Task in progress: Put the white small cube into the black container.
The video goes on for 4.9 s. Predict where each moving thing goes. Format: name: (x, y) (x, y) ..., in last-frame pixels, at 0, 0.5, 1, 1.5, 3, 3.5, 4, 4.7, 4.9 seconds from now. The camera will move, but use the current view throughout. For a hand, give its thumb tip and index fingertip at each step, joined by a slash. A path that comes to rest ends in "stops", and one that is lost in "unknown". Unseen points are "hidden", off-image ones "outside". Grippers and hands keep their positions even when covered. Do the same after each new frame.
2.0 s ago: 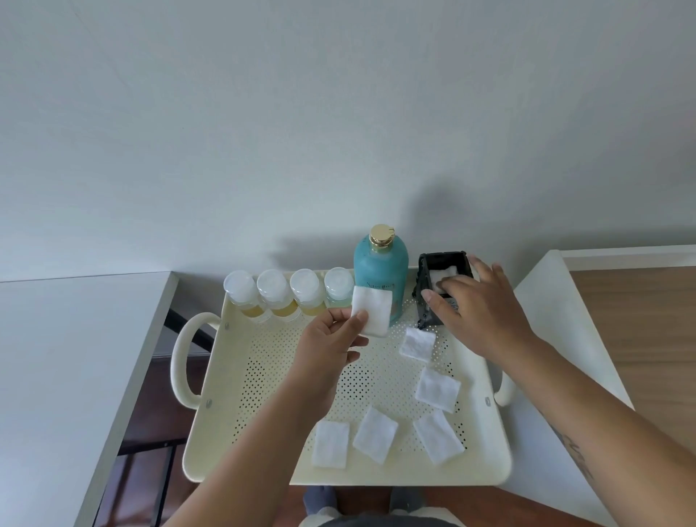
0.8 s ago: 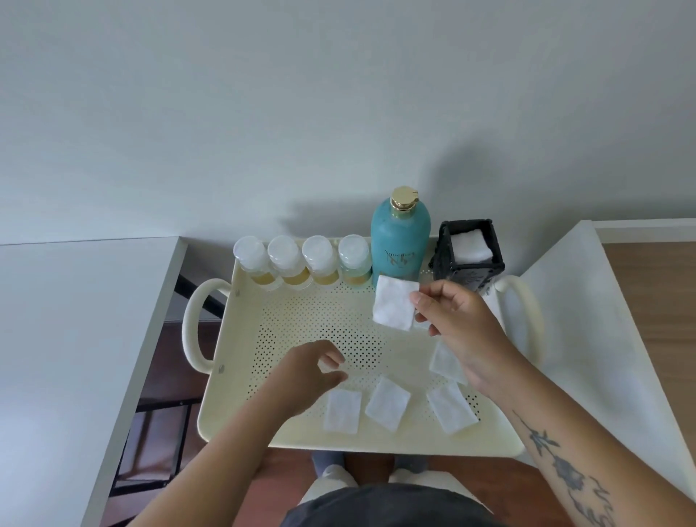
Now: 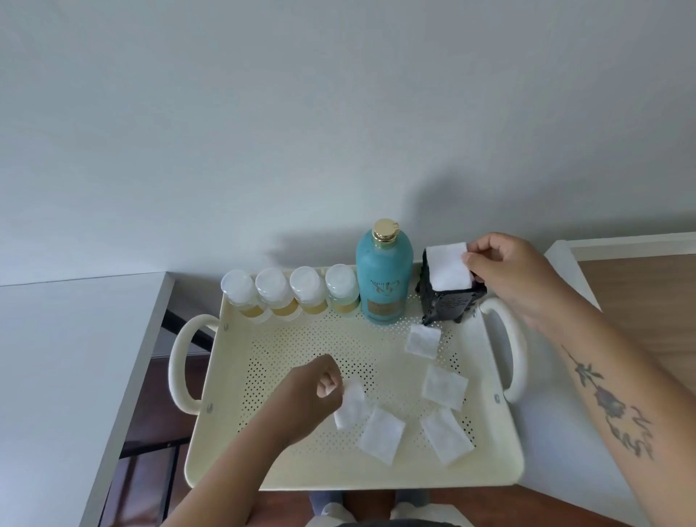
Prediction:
white square cotton pad: (349, 404) (378, 340) (392, 322) (419, 318) (451, 270) (452, 269) (452, 269) hidden hidden
white square cotton pad: (381, 435) (381, 435) (381, 435) (381, 435) (380, 434) (397, 381) (444, 322) (457, 263) (456, 264)
left hand: (339, 390)/(338, 391) (367, 322)/(369, 318) (377, 307)/(375, 306) (409, 300)/(407, 299) (384, 407)/(384, 401) (391, 366)/(389, 361) (434, 309)/(437, 308) (419, 379)/(417, 375) (426, 399)/(419, 395)
right hand: (464, 253)/(462, 255) (468, 264)/(465, 256) (439, 290)/(456, 299) (427, 311)/(425, 309) (448, 289)/(456, 292) (451, 296)/(456, 281) (454, 315)/(455, 307) (469, 255)/(469, 257) (469, 255)/(470, 258)

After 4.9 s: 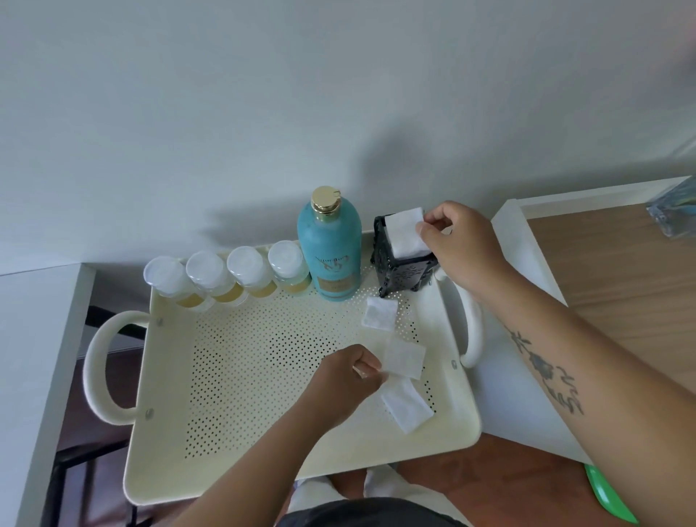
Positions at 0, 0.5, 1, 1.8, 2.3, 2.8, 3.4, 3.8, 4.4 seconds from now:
white square cotton pad: (406, 404) (409, 406) (397, 396) (396, 301) (418, 239) (407, 235) (404, 236) (403, 238) (408, 236)
white square cotton pad: (403, 358) (403, 358) (403, 358) (403, 358) (403, 358) (403, 358) (405, 361) (393, 340) (396, 285)
left hand: (385, 373)/(378, 370) (398, 393)/(390, 379) (384, 384)/(380, 380) (380, 284)/(381, 285) (391, 303)/(390, 303) (392, 344)/(391, 334) (401, 347)/(394, 335) (382, 334)/(380, 327) (384, 291)/(380, 293)
right hand: (420, 222)/(422, 225) (424, 251)/(420, 241) (407, 263)/(411, 259) (411, 279)/(406, 275) (434, 225)/(432, 227) (423, 223)/(427, 225) (409, 259)/(412, 256) (404, 258)/(409, 257) (416, 280)/(432, 263)

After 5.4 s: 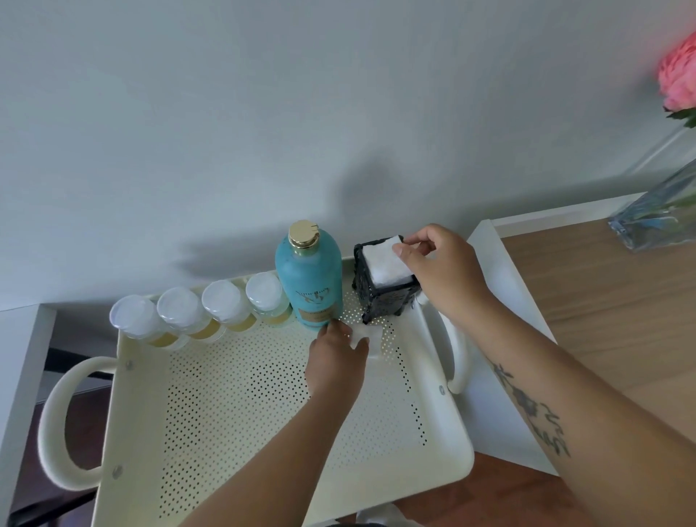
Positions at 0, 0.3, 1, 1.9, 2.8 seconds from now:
white square cotton pad: (368, 339) (368, 341) (356, 345) (383, 288) (379, 263)
left hand: (361, 336)/(349, 331) (358, 338)/(351, 333) (350, 333)/(351, 337) (359, 310)/(359, 307) (261, 383)/(229, 351)
right hand: (398, 242)/(405, 245) (410, 259)/(402, 251) (397, 290)/(391, 280) (403, 275)/(402, 274) (391, 284)/(388, 269)

